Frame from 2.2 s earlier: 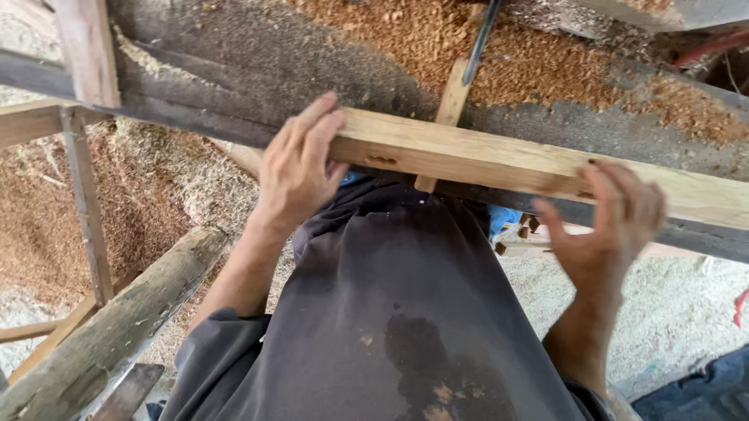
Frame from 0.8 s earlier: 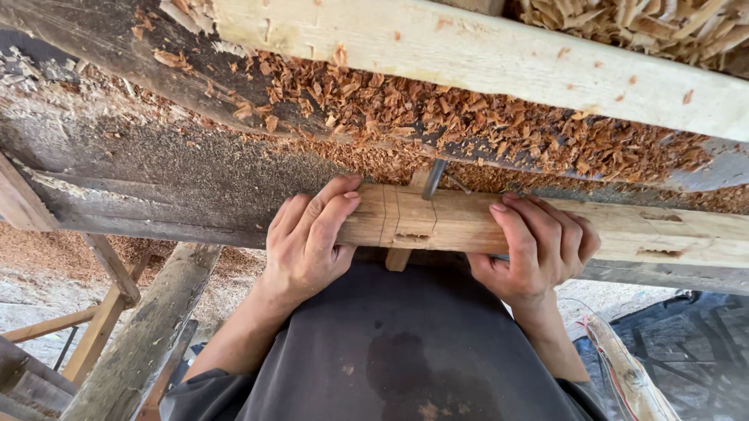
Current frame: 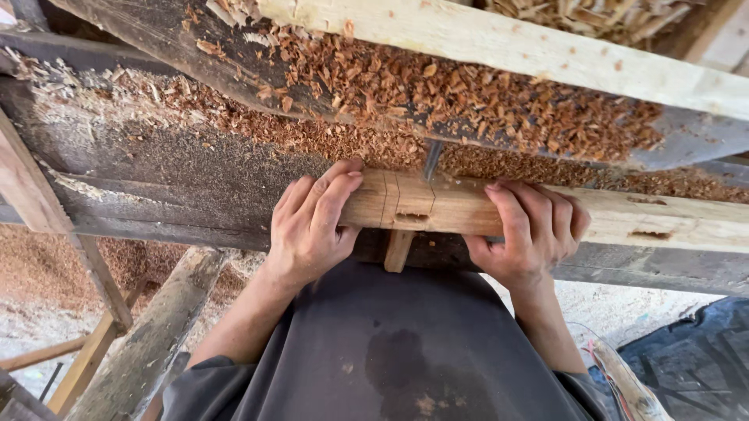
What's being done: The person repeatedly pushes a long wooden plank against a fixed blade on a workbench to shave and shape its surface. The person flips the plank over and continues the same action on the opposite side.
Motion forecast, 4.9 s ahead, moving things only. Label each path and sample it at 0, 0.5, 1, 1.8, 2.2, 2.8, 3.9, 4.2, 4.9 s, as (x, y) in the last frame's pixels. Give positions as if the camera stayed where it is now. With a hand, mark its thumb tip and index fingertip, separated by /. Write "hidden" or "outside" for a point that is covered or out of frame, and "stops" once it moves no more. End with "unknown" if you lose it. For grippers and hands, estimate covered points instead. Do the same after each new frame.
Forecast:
long wooden plank with mortise slots: (544, 214) (557, 233) (533, 220) (538, 211) (543, 226) (535, 220) stops
left hand: (335, 208)/(351, 173) (350, 214)/(355, 172) (344, 225)/(359, 195) (345, 209)/(363, 177) (354, 216)/(364, 181) (353, 213)/(363, 189) (350, 210)/(373, 188) (354, 216)/(373, 187) (361, 214)/(380, 191)
right hand: (480, 208)/(493, 188) (482, 221)/(492, 198) (486, 216)/(495, 203) (494, 209)/(502, 192) (488, 219)/(500, 200) (493, 219)/(501, 204) (499, 219)/(505, 204) (490, 221)/(507, 203) (493, 226)/(509, 206)

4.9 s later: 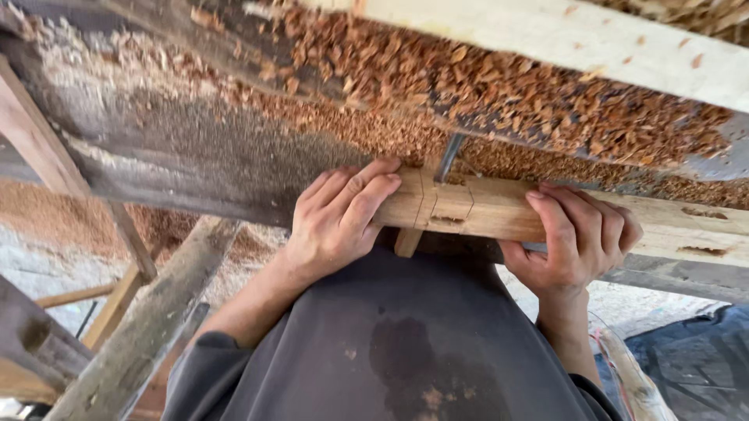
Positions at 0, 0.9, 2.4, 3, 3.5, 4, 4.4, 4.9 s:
long wooden plank with mortise slots: (556, 218) (555, 210) (553, 217) (566, 214) (565, 233) (542, 219) (538, 225) (547, 218)
left hand: (373, 196)/(393, 175) (376, 180)/(394, 165) (369, 186)/(387, 164) (380, 188)/(396, 164) (364, 190)/(384, 163) (365, 179)/(384, 159) (365, 178)/(383, 154) (371, 176)/(395, 149)
right hand: (513, 217)/(533, 198) (522, 206)/(538, 195) (513, 202)/(539, 184) (532, 203)/(539, 191) (519, 213)/(528, 195) (507, 214)/(520, 194) (509, 213)/(521, 191) (512, 206)/(524, 188)

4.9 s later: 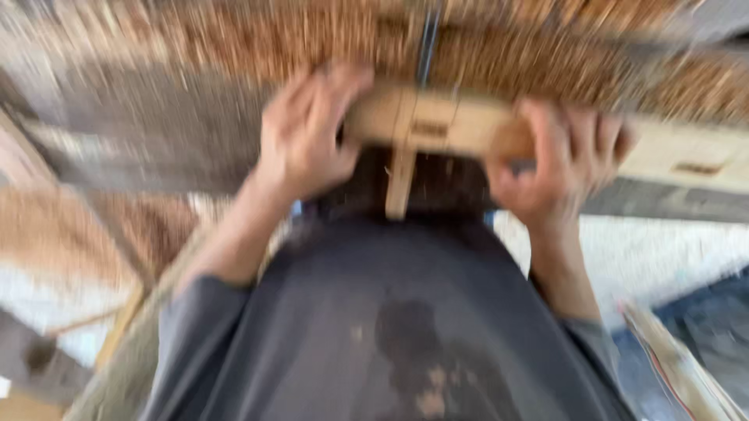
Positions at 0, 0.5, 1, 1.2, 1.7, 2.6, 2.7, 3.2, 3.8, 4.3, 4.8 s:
long wooden plank with mortise slots: (544, 136) (556, 136) (533, 159) (517, 137) (538, 121) (543, 117) (537, 119) (527, 184) (517, 224) (575, 216) (565, 227)
left hand: (348, 127)/(366, 80) (339, 122)/(350, 76) (325, 148)/(338, 107) (322, 123)/(336, 88) (316, 112)/(336, 78) (340, 123)/(338, 82) (345, 125)/(335, 85) (334, 178)/(328, 172) (368, 226)/(337, 219) (351, 225)/(345, 214) (381, 277)/(377, 230)
right hand: (505, 137)/(515, 109) (496, 130)/(513, 103) (475, 164)/(491, 133) (484, 142)/(496, 122) (476, 133)/(501, 108) (458, 128)/(500, 89) (461, 122)/(498, 89) (454, 171)/(473, 161) (439, 253)/(477, 240) (525, 249)/(499, 202) (529, 251)/(517, 209)

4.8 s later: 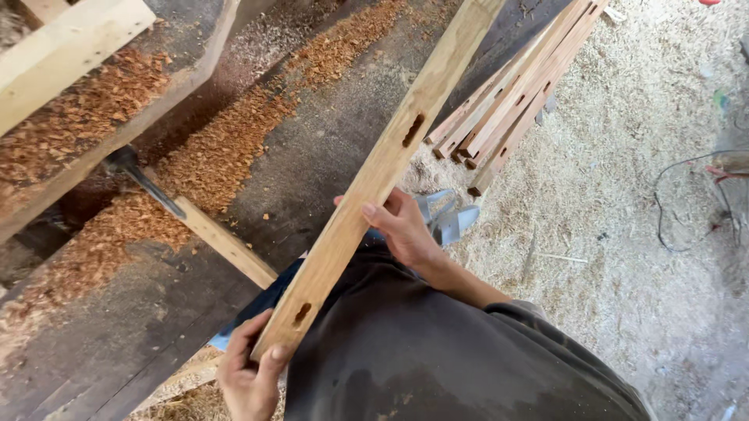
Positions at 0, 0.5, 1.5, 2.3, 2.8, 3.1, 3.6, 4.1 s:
long wooden plank with mortise slots: (380, 173) (341, 39) (181, 316) (177, 296) (168, 289) (162, 296) (191, 270) (212, 281)
left hand: (289, 330)/(272, 302) (337, 306)/(304, 239) (141, 371)/(120, 354) (161, 336)/(163, 319) (153, 337)/(160, 314) (144, 344)/(157, 317) (150, 369)/(168, 343) (144, 401)/(167, 402)
right hand: (372, 209)/(356, 196) (371, 199)/(363, 130) (383, 198)/(388, 139) (377, 148)/(375, 119) (380, 128)/(377, 92) (374, 134)/(372, 97) (376, 127)/(370, 88) (379, 137)/(374, 92)

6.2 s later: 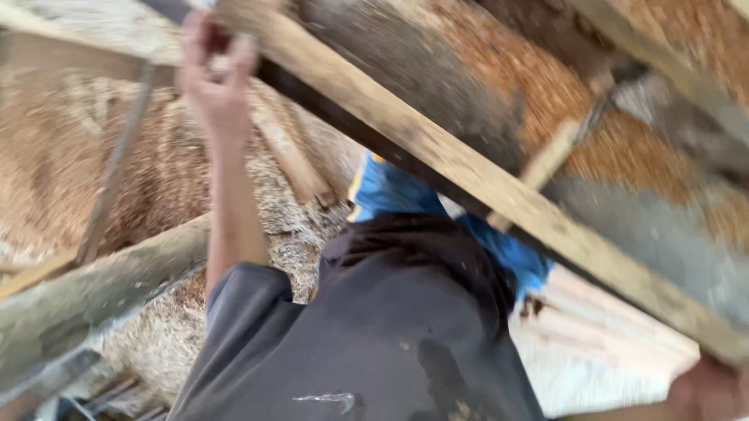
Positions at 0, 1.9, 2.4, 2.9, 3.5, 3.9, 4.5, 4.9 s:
long wooden plank with mortise slots: (451, 158) (398, 125) (454, 153) (475, 148) (489, 141) (486, 140) (498, 124) (506, 114)
left hand: (253, 25)/outside (473, 168)/(489, 152) (489, 177)/(496, 145) (518, 163)/(501, 121) (526, 140)/(509, 107) (511, 134)/(508, 105) (514, 129)/(519, 95) (517, 145)/(521, 93)

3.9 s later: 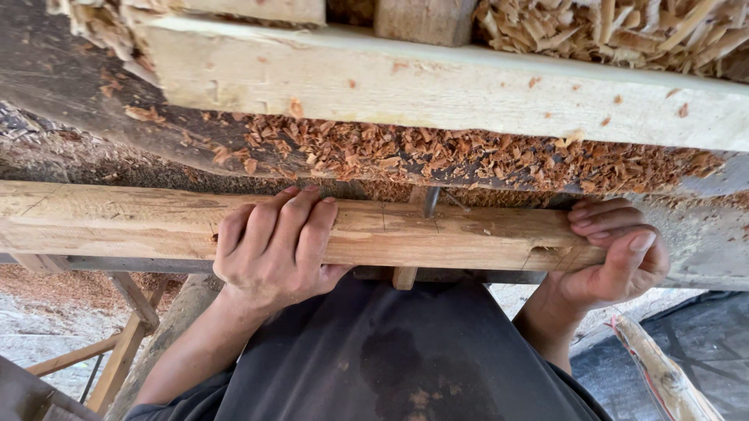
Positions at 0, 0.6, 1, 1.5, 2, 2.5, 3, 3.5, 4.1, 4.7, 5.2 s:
long wooden plank with mortise slots: (328, 230) (324, 221) (322, 216) (324, 234) (332, 232) (336, 227) (331, 227) (329, 220) (335, 235) (344, 227) (339, 233)
left hand: (341, 234)/(323, 195) (341, 227)/(324, 188) (363, 225)/(323, 189) (347, 245)/(333, 208) (339, 236)/(332, 198) (338, 228)/(330, 189) (337, 225)/(332, 191) (345, 229)/(330, 191) (358, 237)/(344, 202) (351, 229)/(348, 192) (363, 228)/(348, 196)
right hand: (647, 237)/(604, 246) (668, 211)/(616, 223) (687, 193)/(633, 203) (657, 231)/(609, 238) (667, 238)/(615, 244) (688, 219)/(636, 230) (689, 223)/(634, 226) (704, 207)/(649, 212) (686, 236)/(628, 237) (701, 228)/(639, 233) (714, 218)/(654, 217)

